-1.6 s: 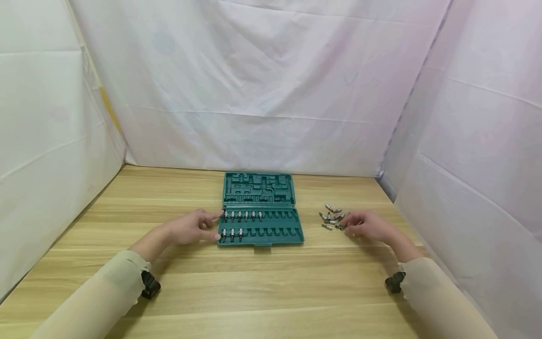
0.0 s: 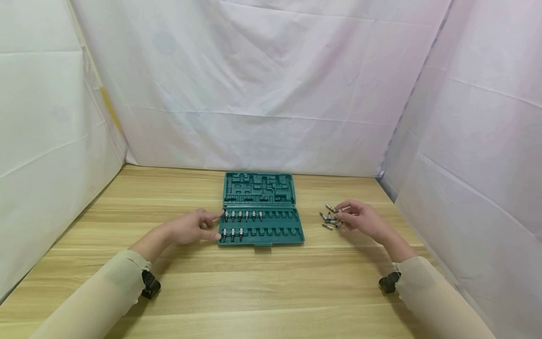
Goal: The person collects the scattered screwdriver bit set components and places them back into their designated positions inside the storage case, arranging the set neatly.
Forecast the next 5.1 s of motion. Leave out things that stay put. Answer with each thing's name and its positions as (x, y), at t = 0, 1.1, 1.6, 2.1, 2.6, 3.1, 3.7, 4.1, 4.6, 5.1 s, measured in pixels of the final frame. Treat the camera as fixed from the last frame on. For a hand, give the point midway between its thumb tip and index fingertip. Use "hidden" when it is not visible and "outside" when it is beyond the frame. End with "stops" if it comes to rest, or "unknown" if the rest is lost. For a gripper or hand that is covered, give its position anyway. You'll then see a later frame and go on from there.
silver socket screwdriver bit: (336, 217) (308, 210) (292, 207) (278, 207) (270, 210) (267, 212) stops
right hand: (338, 214) (309, 210) (291, 206) (278, 207) (270, 212) stops

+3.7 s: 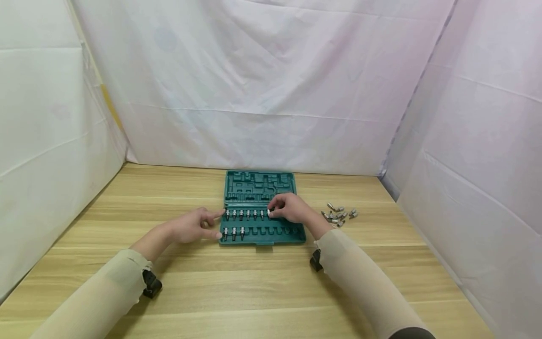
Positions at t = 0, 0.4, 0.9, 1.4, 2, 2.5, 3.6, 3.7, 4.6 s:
right hand: (269, 213) (269, 213) (268, 213) (269, 214) (270, 214) (268, 215) (268, 215) (268, 214) (292, 208)

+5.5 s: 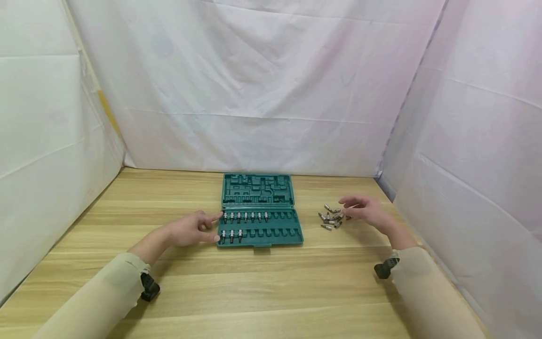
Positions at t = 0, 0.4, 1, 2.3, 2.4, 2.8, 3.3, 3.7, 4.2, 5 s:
silver socket screwdriver bit: (348, 218) (348, 218) (350, 216) (353, 216) (353, 214) (344, 207) (327, 204) (316, 205) (303, 203) (283, 204)
right hand: (344, 208) (356, 213) (355, 217) (356, 220) (356, 217) (347, 208) (328, 202) (317, 204) (302, 204) (283, 203)

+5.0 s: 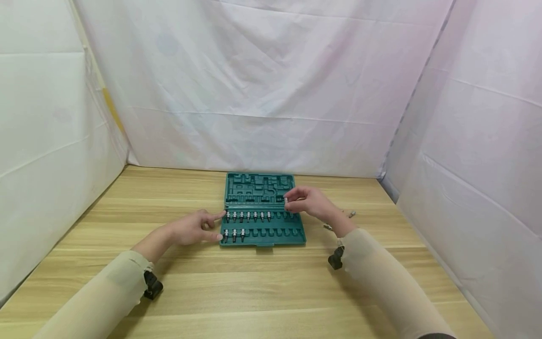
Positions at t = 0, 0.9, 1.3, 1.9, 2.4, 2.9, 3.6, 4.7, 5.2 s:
silver socket screwdriver bit: (286, 203) (277, 209) (275, 214) stops
right hand: (286, 203) (276, 210) (274, 214) (275, 215) (276, 215) (276, 217) (277, 215) (275, 216) (281, 208)

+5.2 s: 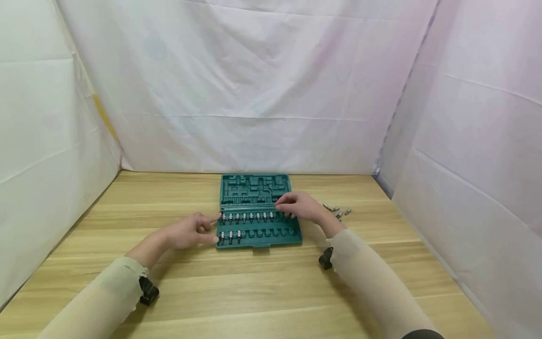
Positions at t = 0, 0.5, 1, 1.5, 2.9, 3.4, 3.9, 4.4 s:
silver socket screwdriver bit: (347, 212) (347, 212) (347, 212) (347, 212) (350, 210) (347, 200) (324, 197) (309, 201)
right hand: (276, 208) (308, 198) (336, 201) (351, 206) (354, 213) (350, 203) (327, 198) (309, 197)

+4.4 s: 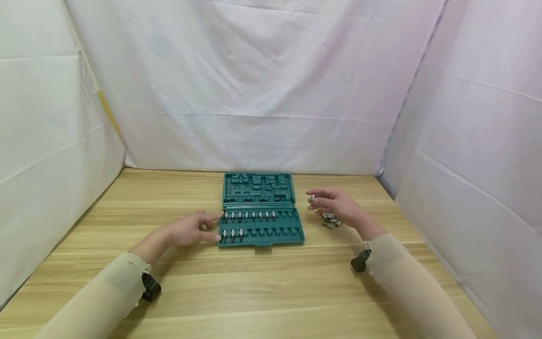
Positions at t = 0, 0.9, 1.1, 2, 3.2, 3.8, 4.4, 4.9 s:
silver socket screwdriver bit: (312, 201) (295, 201) (292, 201) (283, 211) stops
right hand: (311, 197) (295, 200) (291, 200) (283, 210) (281, 214) stops

